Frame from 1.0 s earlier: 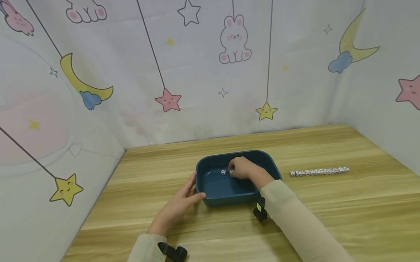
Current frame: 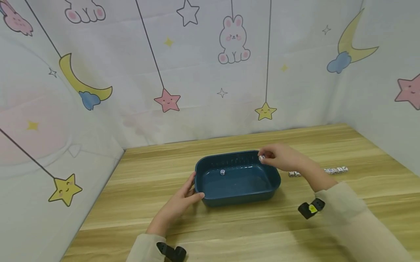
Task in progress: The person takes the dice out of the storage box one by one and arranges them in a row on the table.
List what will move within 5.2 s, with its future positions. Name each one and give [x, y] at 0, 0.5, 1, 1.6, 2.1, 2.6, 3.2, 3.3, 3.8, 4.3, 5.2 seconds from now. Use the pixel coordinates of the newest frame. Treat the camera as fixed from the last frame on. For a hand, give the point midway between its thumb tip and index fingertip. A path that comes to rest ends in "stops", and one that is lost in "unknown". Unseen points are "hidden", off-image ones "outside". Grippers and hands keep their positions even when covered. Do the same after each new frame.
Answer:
small white die: [262, 158] [316, 147] [346, 152] [351, 168] [349, 168] hidden hidden hidden [351, 168] stops
right hand: [255, 160] [307, 147] [337, 151] [343, 166] [342, 168] unknown

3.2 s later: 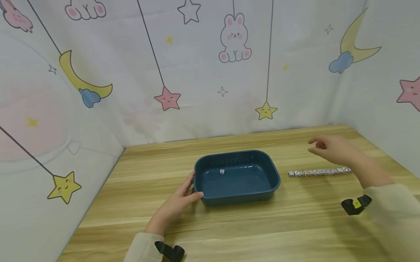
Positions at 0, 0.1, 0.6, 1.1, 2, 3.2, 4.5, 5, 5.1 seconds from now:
small white die: [222, 172] [222, 172] [222, 172] [222, 172] hidden [228, 171] [343, 156] [358, 162] [358, 164]
right hand: [302, 147] [292, 147] [249, 149] [229, 157] [216, 169] [223, 173] [333, 156] [350, 161] [351, 163]

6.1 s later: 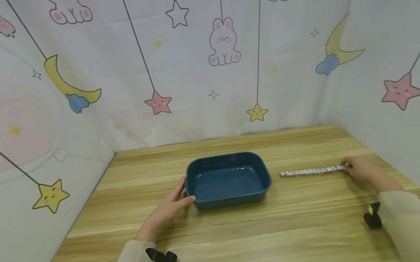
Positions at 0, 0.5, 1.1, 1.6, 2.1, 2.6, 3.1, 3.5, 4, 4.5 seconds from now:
small white die: hidden hidden hidden hidden hidden hidden hidden hidden [210, 196] [234, 177]
right hand: [338, 167] [315, 146] [256, 154] [240, 179] [246, 186] [238, 190] [217, 194] [205, 196] [206, 196] [230, 180]

